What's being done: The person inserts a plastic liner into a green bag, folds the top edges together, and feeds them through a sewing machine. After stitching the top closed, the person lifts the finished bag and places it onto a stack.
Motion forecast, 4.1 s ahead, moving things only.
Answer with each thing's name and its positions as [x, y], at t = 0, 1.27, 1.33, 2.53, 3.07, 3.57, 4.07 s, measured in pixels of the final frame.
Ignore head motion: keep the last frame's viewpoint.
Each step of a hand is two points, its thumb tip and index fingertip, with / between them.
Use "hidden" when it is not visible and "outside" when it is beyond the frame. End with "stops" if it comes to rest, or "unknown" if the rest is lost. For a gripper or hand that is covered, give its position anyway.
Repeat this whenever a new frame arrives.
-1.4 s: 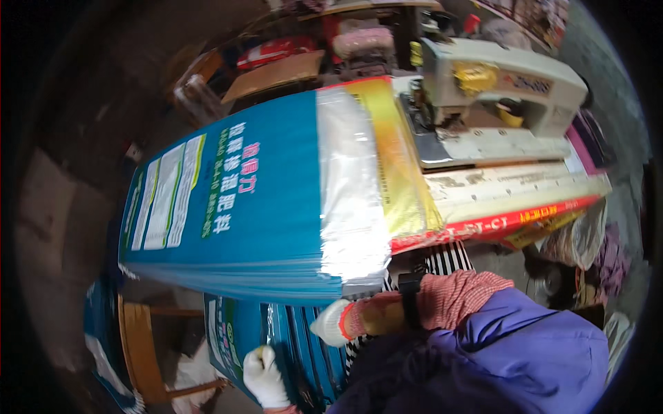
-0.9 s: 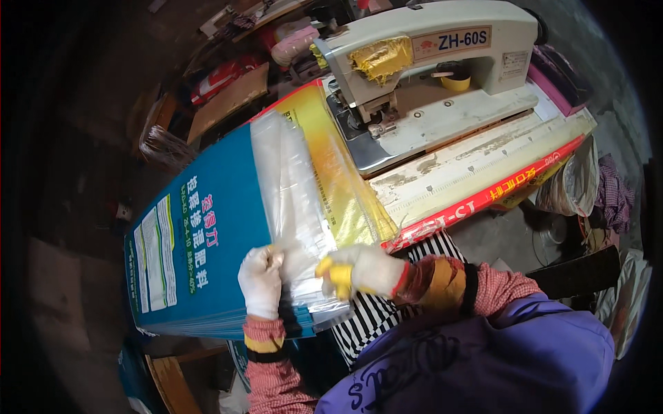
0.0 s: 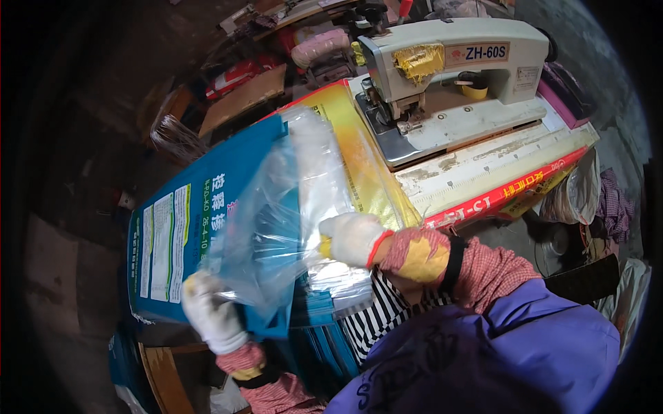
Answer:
teal printed bag with clear plastic liner: [228, 233] [239, 270] [251, 282] [260, 252] [277, 261] [261, 282] [340, 258]
left hand: [210, 277]/[212, 280] [321, 289]/[318, 276] [299, 226]/[300, 195] [267, 38]/[265, 38] [287, 49]/[287, 51] [263, 64]/[257, 71] [339, 119]/[345, 111]
right hand: [324, 245]/[329, 239] [276, 191]/[275, 192] [271, 205]/[274, 200] [354, 293]/[358, 289] [406, 210]/[404, 180] [350, 230]/[347, 212] [443, 235]/[439, 234]

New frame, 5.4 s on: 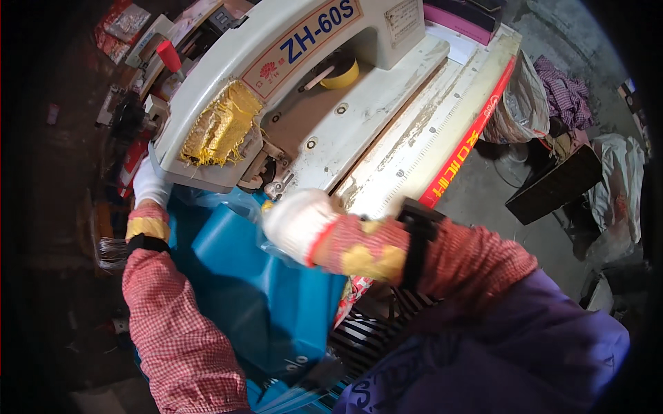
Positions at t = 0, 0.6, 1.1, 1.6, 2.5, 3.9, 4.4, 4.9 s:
teal printed bag with clear plastic liner: [259, 300] [225, 270] [207, 266] [236, 315] [221, 315] [149, 271] [195, 301] [134, 255]
left hand: [172, 161]/[165, 149] [371, 279]/[390, 236] [343, 342]/[294, 354] [407, 404]/[393, 404] [383, 381]/[371, 385] [315, 328]/[316, 308] [369, 350]/[360, 350] [245, 239]/[244, 239]
right hand: [289, 235]/[296, 233] [280, 219]/[284, 214] [273, 216]/[269, 209] [293, 250]/[293, 245] [273, 203]/[274, 215] [267, 211]/[271, 223] [278, 226]/[281, 227] [281, 244]/[273, 224]

